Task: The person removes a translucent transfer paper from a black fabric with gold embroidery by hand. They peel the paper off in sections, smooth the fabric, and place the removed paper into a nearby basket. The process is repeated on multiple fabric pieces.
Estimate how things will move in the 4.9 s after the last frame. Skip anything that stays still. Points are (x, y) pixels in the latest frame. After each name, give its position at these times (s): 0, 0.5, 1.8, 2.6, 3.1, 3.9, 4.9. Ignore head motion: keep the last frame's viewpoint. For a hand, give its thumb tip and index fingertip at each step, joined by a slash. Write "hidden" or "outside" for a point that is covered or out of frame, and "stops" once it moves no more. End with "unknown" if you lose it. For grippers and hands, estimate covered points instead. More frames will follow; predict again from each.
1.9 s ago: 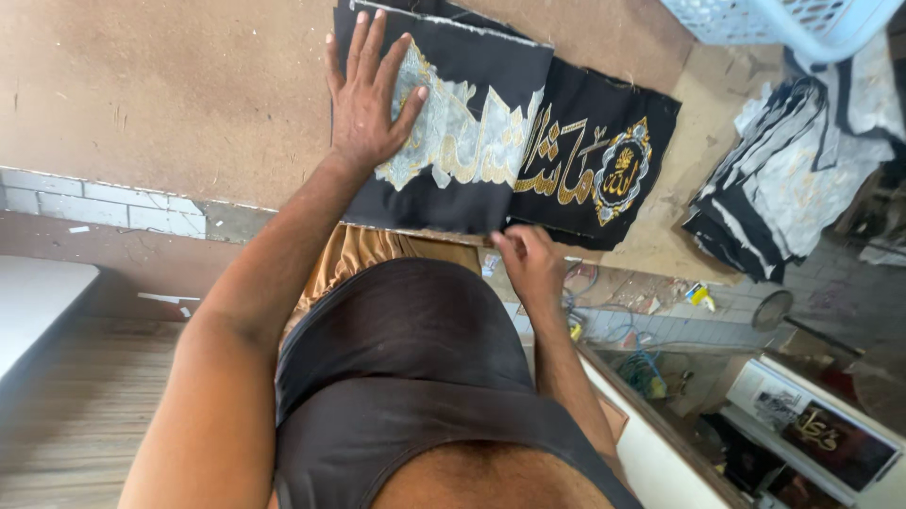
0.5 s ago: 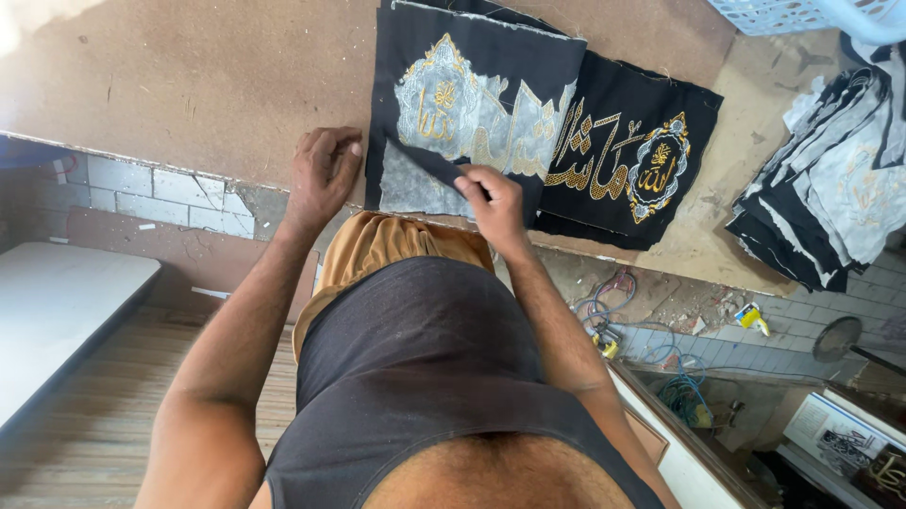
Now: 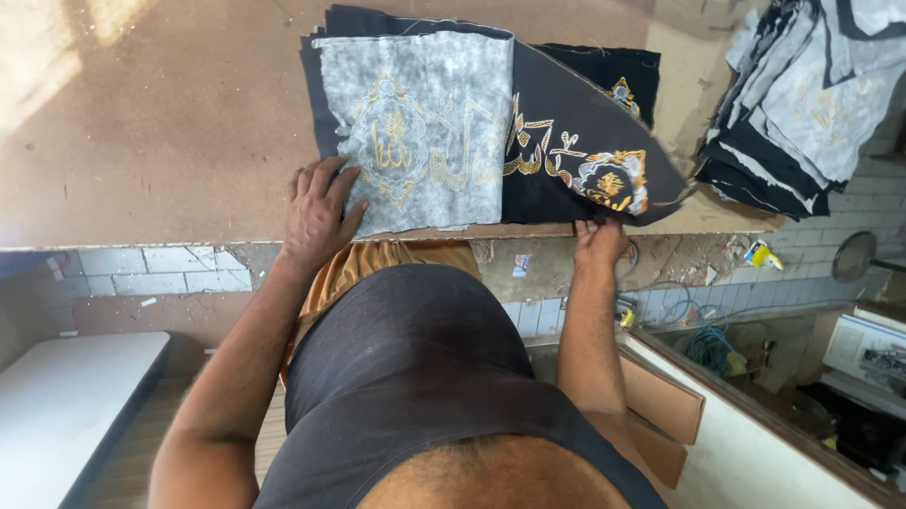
black fabric panel with gold embroidery: (580, 148) (571, 142) (571, 138) (565, 123) (542, 125) (548, 123) (536, 143)
left hand: (364, 203)/(354, 167) (391, 186)/(375, 161) (661, 84)/(667, 70) (637, 135)/(651, 123) (606, 177)/(601, 169) (616, 156)/(588, 138) (640, 179)/(619, 182)
right hand: (611, 209)/(609, 201) (602, 206)/(599, 194) (602, 232)/(601, 228) (621, 189)/(644, 170) (612, 189)/(621, 192) (612, 200)/(608, 188) (662, 191)/(668, 185)

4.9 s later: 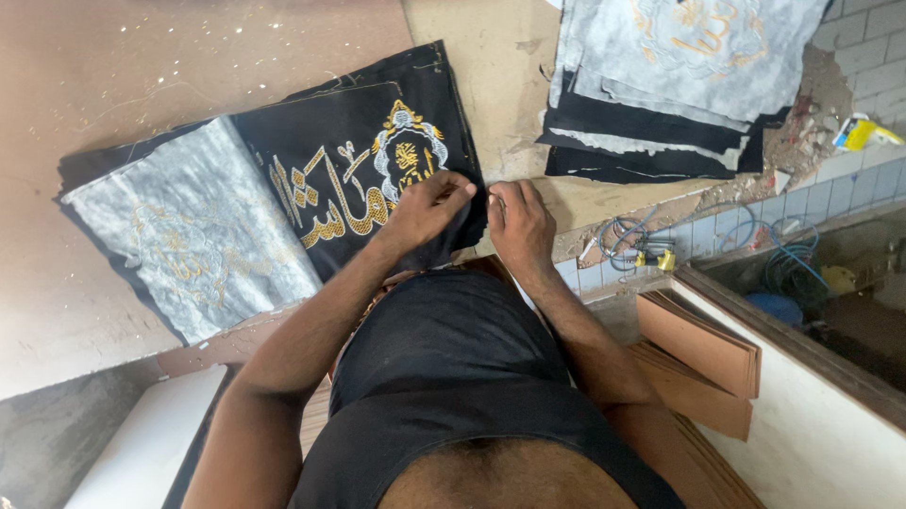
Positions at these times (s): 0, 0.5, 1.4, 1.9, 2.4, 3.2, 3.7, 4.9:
black fabric panel with gold embroidery: (354, 184) (323, 186) stops
translucent white paper strip: (241, 300) (241, 300) (207, 312) (196, 299) (209, 282) (281, 255) (273, 249) hidden
left hand: (465, 191)/(459, 191) (309, 245)/(309, 239) (110, 375)/(89, 361) (163, 360)/(154, 353) (191, 322)/(127, 299) (218, 289)/(162, 246) (245, 244)/(211, 205) (216, 264)/(178, 245)
right hand: (490, 199)/(493, 191) (425, 253)/(441, 226) (179, 345)/(183, 336) (159, 308)/(184, 297) (190, 288)/(194, 290) (300, 251)/(282, 242) (291, 279)/(263, 265) outside

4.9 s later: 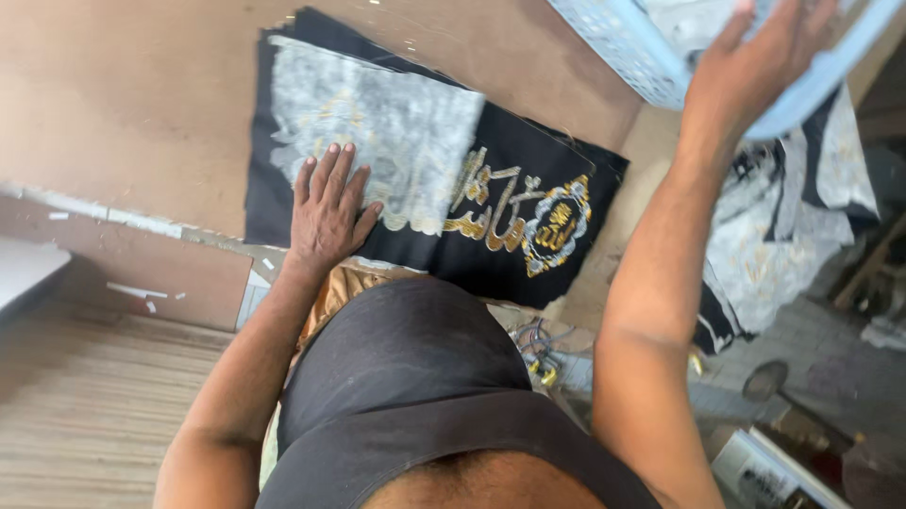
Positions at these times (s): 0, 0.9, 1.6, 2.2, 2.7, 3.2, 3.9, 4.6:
translucent white paper piece: (385, 96) (402, 84) (472, 72) (491, 132) (514, 142) (543, 135) hidden hidden
left hand: (374, 205)/(360, 170) (340, 229)/(317, 217) (355, 195)/(330, 180) (393, 163)/(342, 77) (416, 162)/(380, 86) (451, 184)/(424, 107) (444, 179)/(409, 97) (404, 167)/(341, 89)
right hand: (735, 18)/outside (342, 84)/(357, 95) (435, 64)/(438, 59) (457, 131)/(472, 127) (471, 139)/(519, 141) (551, 128)/(559, 125) unknown

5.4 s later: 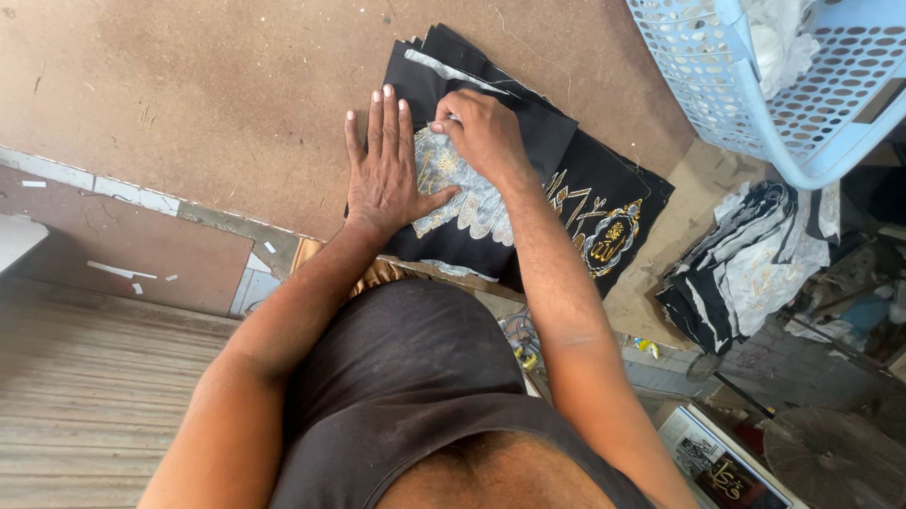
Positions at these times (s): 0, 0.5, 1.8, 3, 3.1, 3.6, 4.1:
black fabric panel with gold embroidery: (456, 167) (456, 167) (482, 162) (582, 219) stops
translucent white paper strip: hidden hidden hidden (453, 244) (453, 244) (381, 215) (372, 204)
left hand: (460, 193)/(397, 105) (454, 190)/(395, 103) (455, 219)/(461, 190) (404, 206)/(394, 195) (394, 202)/(388, 192) (352, 235)/(324, 171) (359, 224)/(343, 171)
right hand: (437, 121)/(447, 115) (792, 83)/(847, 67) (468, 200)/(481, 181) (615, 279)/(636, 272) (562, 275)/(581, 261) (372, 223)/(384, 222) (373, 214)/(386, 210)

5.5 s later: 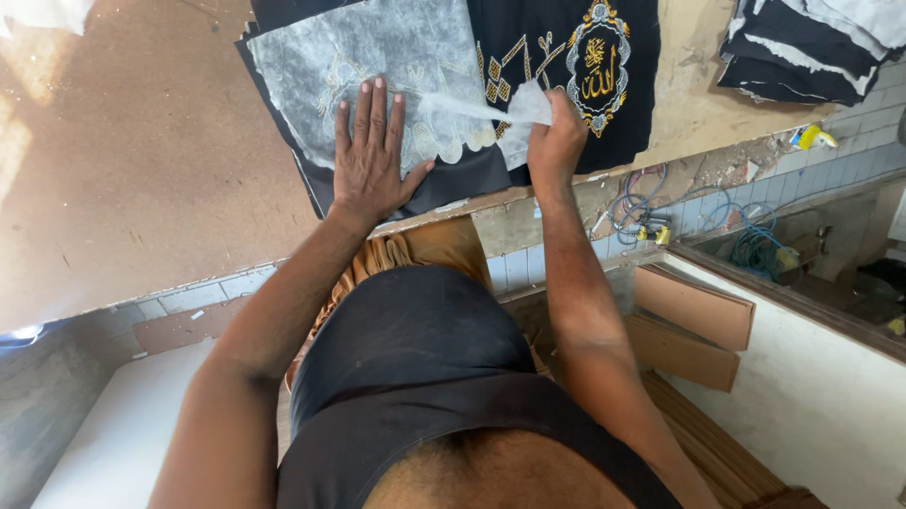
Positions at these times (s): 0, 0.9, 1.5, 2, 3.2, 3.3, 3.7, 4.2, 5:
translucent white paper strip: (521, 116) outside outside outside hidden hidden hidden hidden hidden
translucent white paper piece: (365, 35) (365, 35) (365, 35) (338, 34) (338, 58) (346, 56) (539, 3) (473, 55) outside
left hand: (434, 161)/(395, 92) (440, 130)/(412, 101) (404, 193)/(372, 183) (395, 205)/(373, 197) (370, 102)/(283, 44) (372, 102)/(283, 45) (377, 95)/(282, 29) (381, 74)/(282, 18) (384, 68)/(283, 13)
right hand: (534, 106)/(536, 96) outside outside (313, 52)/(337, 49) (331, 94)/(320, 55) (343, 92)/(343, 61) outside (470, 41)/(489, 43) outside

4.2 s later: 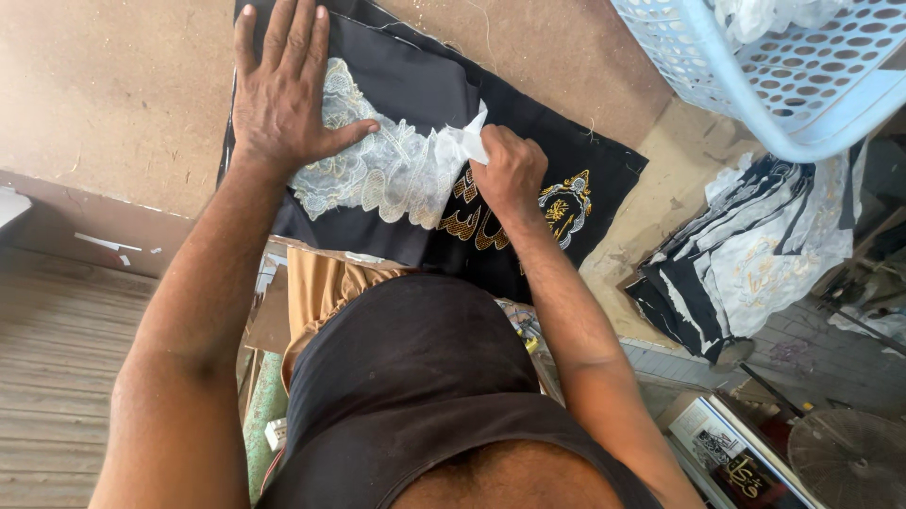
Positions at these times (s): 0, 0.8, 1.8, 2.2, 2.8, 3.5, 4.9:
black fabric panel with gold embroidery: (371, 144) (371, 144) (371, 144) (371, 144) (371, 144) (371, 144) (339, 130)
translucent white paper piece: (467, 141) outside outside outside outside outside hidden
left hand: (380, 125)/(312, 13) (386, 123)/(315, 10) (376, 141)/(309, 22) (340, 136)/(261, 52) (347, 163)/(251, 75) (326, 161)/(249, 84) (242, 192)/(235, 196)
right hand: (471, 137)/(486, 150) outside (720, 28)/(735, 3) (407, 102)/(416, 79) (429, 86)/(446, 84) (419, 16)/(436, 22) (341, 180)/(338, 175)

